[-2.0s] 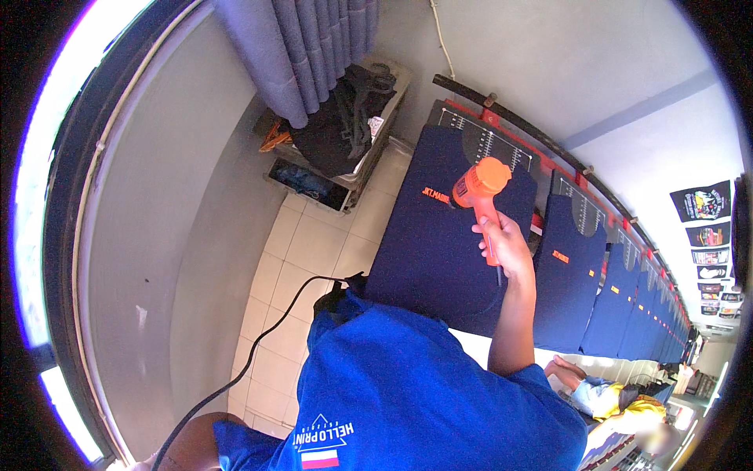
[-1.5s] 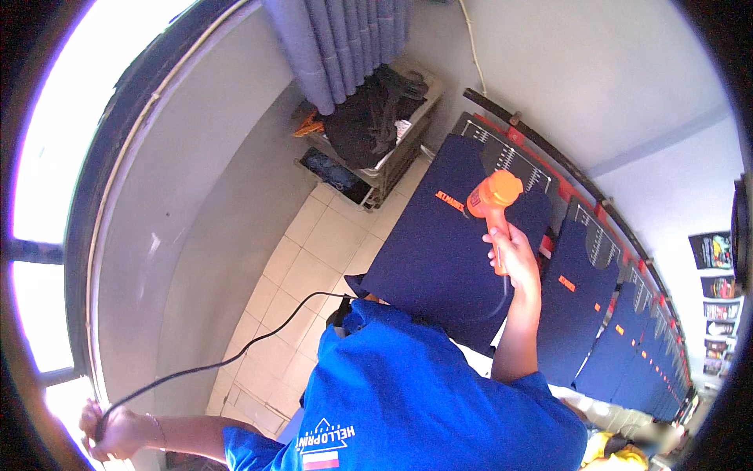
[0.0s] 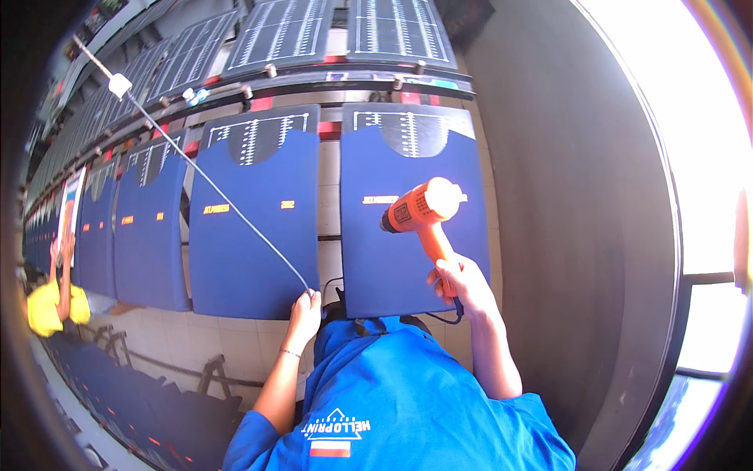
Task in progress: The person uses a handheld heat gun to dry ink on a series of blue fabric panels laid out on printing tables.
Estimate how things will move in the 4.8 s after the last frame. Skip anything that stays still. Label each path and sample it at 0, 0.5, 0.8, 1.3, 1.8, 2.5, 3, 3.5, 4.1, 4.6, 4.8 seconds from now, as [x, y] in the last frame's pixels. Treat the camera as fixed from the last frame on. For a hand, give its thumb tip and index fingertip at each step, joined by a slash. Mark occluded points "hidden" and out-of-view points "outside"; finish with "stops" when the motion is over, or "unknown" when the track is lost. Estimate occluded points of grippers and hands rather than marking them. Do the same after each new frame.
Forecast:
orange heat gun: [426, 213] [385, 174] [382, 178] [379, 177] [379, 179] [380, 179] [388, 178] [395, 177] [402, 177] [407, 178] [409, 178]
dark power cord: [277, 252] [233, 270] stops
left hand: [316, 292]/[315, 302] [271, 296]/[270, 297] [265, 290]/[263, 295] stops
right hand: [438, 262]/[431, 261] [402, 214]/[408, 222] [397, 219]/[403, 225] [396, 219]/[402, 223] [397, 221]/[404, 225] [399, 220]/[405, 223] [406, 219]/[412, 224] [413, 218]/[418, 224] [418, 219]/[424, 225] [425, 219]/[431, 226] [426, 220]/[431, 226]

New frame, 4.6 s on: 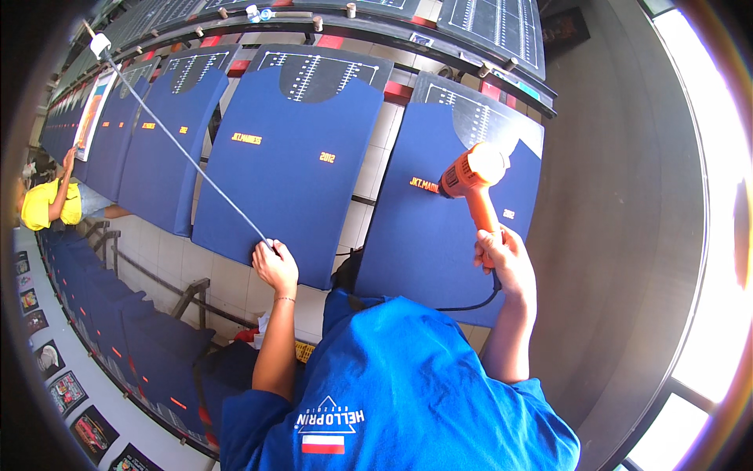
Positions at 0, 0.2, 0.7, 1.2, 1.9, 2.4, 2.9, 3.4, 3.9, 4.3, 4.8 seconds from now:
orange heat gun: [474, 179] [475, 179] [482, 180] [483, 184] [463, 178] [442, 166] [483, 182] [278, 190] [197, 120] [205, 114] [206, 114]
dark power cord: [239, 211] [239, 210] [240, 210] [239, 208] [239, 206] [239, 205] [224, 210] [177, 229] [179, 221] [141, 179] [140, 165]
left hand: [276, 241]/[272, 247] [276, 241]/[272, 247] [276, 241]/[272, 245] [275, 240]/[272, 245] [277, 240]/[273, 245] [276, 239]/[274, 244] [253, 242]/[255, 242] [200, 254]/[206, 258] [202, 254]/[204, 250] [135, 201]/[132, 197] [151, 189]/[144, 188]
right hand: [478, 231]/[479, 239] [479, 232]/[480, 239] [484, 232]/[484, 239] [484, 235]/[484, 243] [466, 231]/[468, 237] [445, 224]/[444, 228] [464, 234]/[465, 234] [271, 254]/[286, 247] [194, 158]/[212, 167] stops

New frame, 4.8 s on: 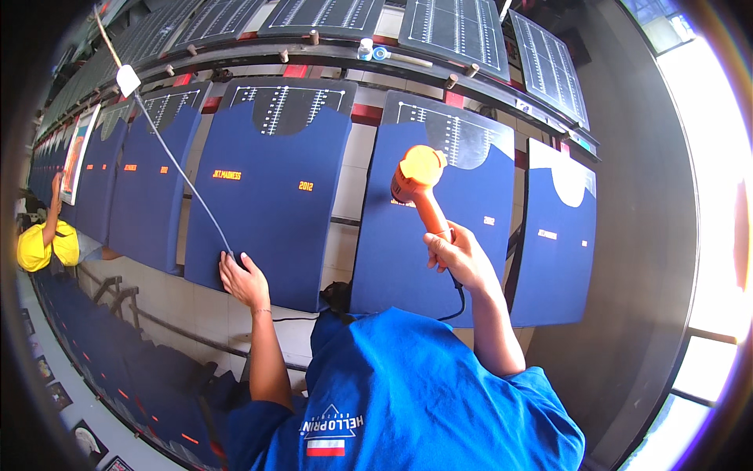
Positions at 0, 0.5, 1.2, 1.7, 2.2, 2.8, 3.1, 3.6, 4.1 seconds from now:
orange heat gun: [418, 183] [418, 183] [432, 187] [439, 187] [445, 189] [453, 194] [457, 195] [464, 198] [447, 191]
dark power cord: [216, 224] [222, 226] hidden hidden [220, 225] [221, 225] [219, 222] [215, 218] [162, 258]
right hand: [427, 235]/[428, 238] [432, 232]/[433, 235] [440, 237]/[444, 242] [449, 237]/[451, 243] [453, 240]/[454, 244] [459, 242]/[460, 246] [460, 244]/[461, 249] [464, 249]/[460, 249] [447, 248]/[440, 247]

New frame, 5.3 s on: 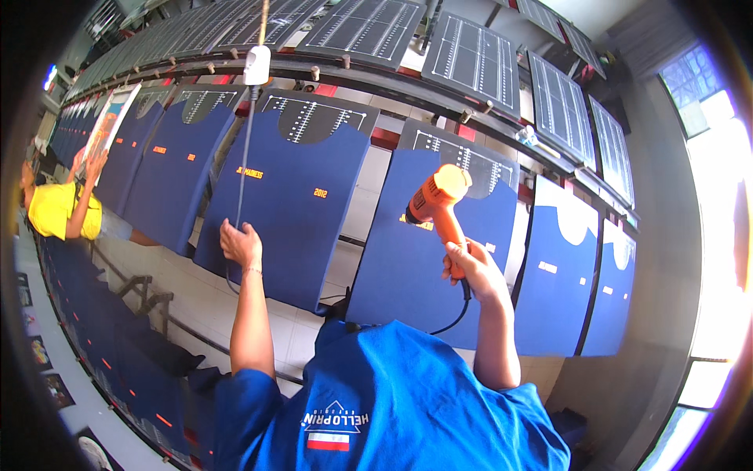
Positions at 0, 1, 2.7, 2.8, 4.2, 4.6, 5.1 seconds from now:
orange heat gun: [439, 201] [424, 201] [445, 208] [447, 207] [447, 215] [290, 201] [221, 141]
dark power cord: [240, 200] hidden hidden [252, 200] [231, 201] [113, 215] [124, 192]
right hand: [449, 244]/[445, 248] [432, 246]/[434, 252] [452, 251]/[453, 258] [454, 251]/[454, 259] [444, 259]/[442, 264] [291, 247]/[299, 249] [210, 174]/[225, 181]

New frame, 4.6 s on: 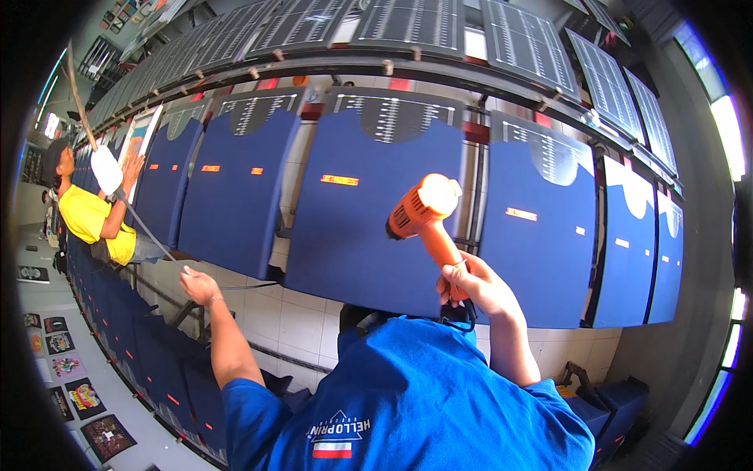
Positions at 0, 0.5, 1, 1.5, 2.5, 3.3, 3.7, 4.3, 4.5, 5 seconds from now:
orange heat gun: [426, 213] [314, 150] [309, 151] [312, 151] [317, 152] [330, 154] [337, 155] [342, 157] [343, 158] [353, 159]
dark power cord: [166, 252] [171, 223] [180, 219] stops
left hand: [187, 266]/[188, 272] [178, 238]/[180, 241] [188, 236]/[185, 241] [186, 234]/[185, 239] [186, 234]/[184, 239] [186, 233]/[185, 239] [186, 233]/[185, 239] [186, 233]/[184, 239] [187, 235]/[185, 239] [186, 238]/[189, 236]
right hand: [444, 264]/[438, 262] [316, 191]/[329, 196] [309, 189]/[320, 199] [313, 189]/[324, 199] [316, 193]/[327, 202] [326, 196]/[338, 205] [333, 198]/[344, 207] [340, 197]/[350, 208] [343, 198]/[353, 209] [350, 199]/[359, 212]

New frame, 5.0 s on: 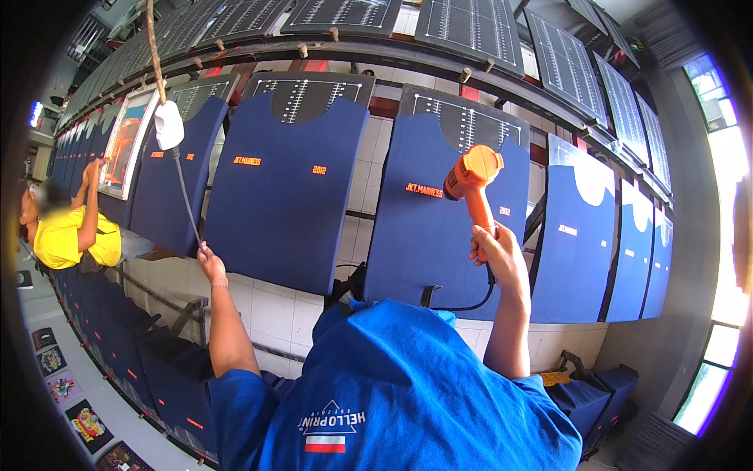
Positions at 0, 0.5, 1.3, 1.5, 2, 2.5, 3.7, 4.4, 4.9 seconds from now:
orange heat gun: [473, 181] [447, 177] [253, 188] [219, 173] [204, 139] [209, 140] [214, 140] [220, 142] [222, 139]
dark power cord: [193, 221] [168, 249] [136, 197] [151, 189] [157, 184] [157, 187] [155, 185] [155, 186] hidden
left hand: [200, 246]/[202, 243] [179, 274]/[179, 279] [134, 216]/[134, 219] [145, 209]/[142, 214] [147, 201]/[142, 209] stops
right hand: [475, 225]/[474, 235] [453, 223]/[450, 230] [239, 245]/[260, 235] [208, 221]/[230, 222] [199, 177]/[210, 185] [203, 176]/[215, 183] [209, 178]/[221, 183] stops

